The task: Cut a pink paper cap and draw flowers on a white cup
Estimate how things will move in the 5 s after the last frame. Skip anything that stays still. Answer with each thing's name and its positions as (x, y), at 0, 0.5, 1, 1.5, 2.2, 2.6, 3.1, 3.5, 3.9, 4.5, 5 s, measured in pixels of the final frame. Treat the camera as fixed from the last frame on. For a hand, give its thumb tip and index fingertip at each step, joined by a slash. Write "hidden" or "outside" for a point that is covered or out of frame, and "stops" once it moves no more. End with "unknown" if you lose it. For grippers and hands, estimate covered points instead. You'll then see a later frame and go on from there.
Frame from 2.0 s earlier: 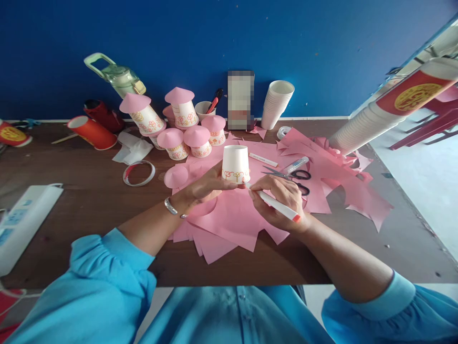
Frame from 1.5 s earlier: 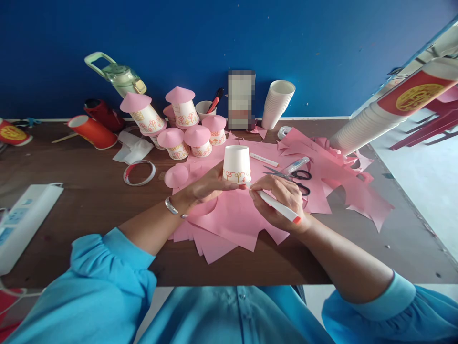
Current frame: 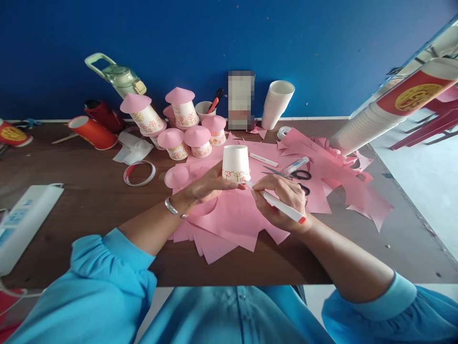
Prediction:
left hand: (238, 187)/(246, 182) (243, 190)/(248, 174) (243, 191)/(248, 179) (234, 191)/(245, 186) (237, 189)/(248, 186) (235, 187)/(243, 183) (237, 186)/(241, 182) (238, 179)/(244, 163) (239, 182)/(245, 162) (243, 185)/(244, 174) (239, 182)/(243, 173)
right hand: (256, 188)/(255, 194) (253, 190)/(250, 194) (254, 189)/(252, 195) (256, 187)/(256, 194) (258, 184)/(256, 191) (256, 187)/(255, 194) (260, 185)/(258, 186) (259, 183)/(255, 177) (256, 187)/(252, 181) (259, 188)/(255, 184) (257, 189)/(255, 193)

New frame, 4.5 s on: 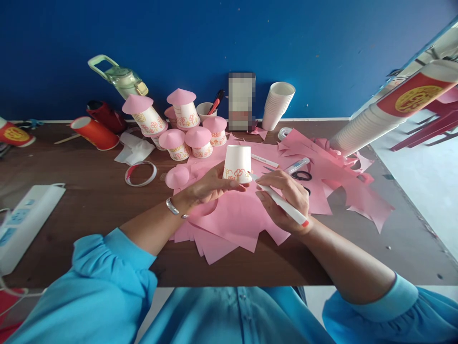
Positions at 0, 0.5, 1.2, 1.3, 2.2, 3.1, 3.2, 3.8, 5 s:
right hand: (260, 188)/(255, 185) (258, 190)/(256, 194) stops

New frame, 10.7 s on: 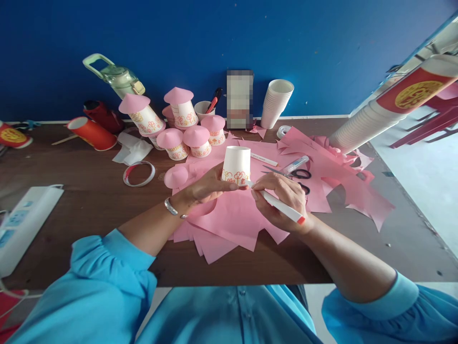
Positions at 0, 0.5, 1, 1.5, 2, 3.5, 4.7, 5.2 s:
left hand: (243, 188)/(246, 176) (238, 184)/(243, 174) (238, 177)/(246, 166) (237, 187)/(244, 175) (242, 189)/(249, 169) (244, 190)/(251, 172) (245, 189)/(247, 173) (245, 191)/(251, 169)
right hand: (256, 187)/(255, 194) (259, 189)/(255, 196) (259, 185)/(257, 182) (258, 189)/(255, 189) (253, 192)/(249, 193) (254, 190)/(252, 193) (256, 188)/(254, 193) (257, 190)/(255, 196)

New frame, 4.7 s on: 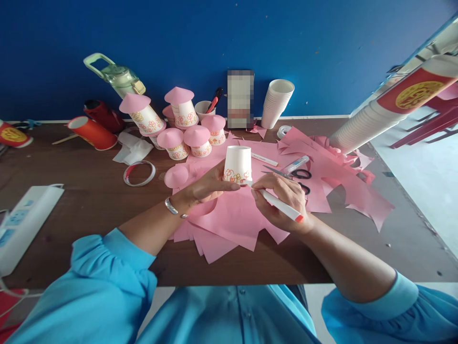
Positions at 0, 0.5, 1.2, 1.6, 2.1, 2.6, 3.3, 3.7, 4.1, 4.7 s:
white marker with red end: (278, 204) (279, 204) (279, 207) (278, 204) (278, 205) (286, 198) (279, 202) (279, 205) stops
left hand: (245, 189)/(247, 173) (245, 191)/(251, 169) (246, 189)/(248, 170) (245, 190)/(246, 170) (246, 191)/(250, 164) (241, 183)/(249, 161) (246, 187)/(250, 170) (241, 189)/(250, 178) (247, 187)/(254, 170) (244, 189)/(250, 171)
right hand: (257, 188)/(255, 193) (257, 190)/(255, 196) (257, 190)/(253, 195) (258, 187)/(255, 195) (256, 190)/(254, 196) (263, 181)/(261, 179) (256, 187)/(253, 183) (256, 189)/(254, 192) (254, 190)/(252, 193) (253, 190)/(250, 193)

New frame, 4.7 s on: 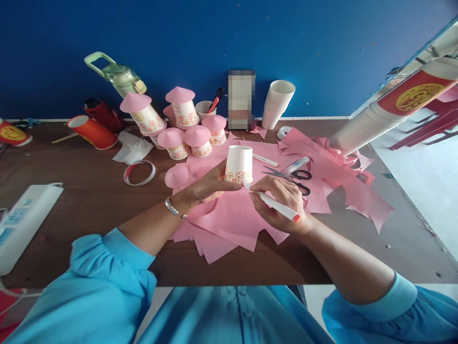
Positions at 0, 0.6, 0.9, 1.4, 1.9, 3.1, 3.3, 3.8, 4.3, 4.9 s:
left hand: (244, 189)/(250, 171) (244, 189)/(247, 173) (245, 190)/(250, 171) (244, 189)/(247, 172) (242, 190)/(247, 172) (244, 188)/(247, 172) (244, 190)/(248, 171) (242, 188)/(245, 178) (242, 188)/(249, 172) (236, 184)/(244, 169)

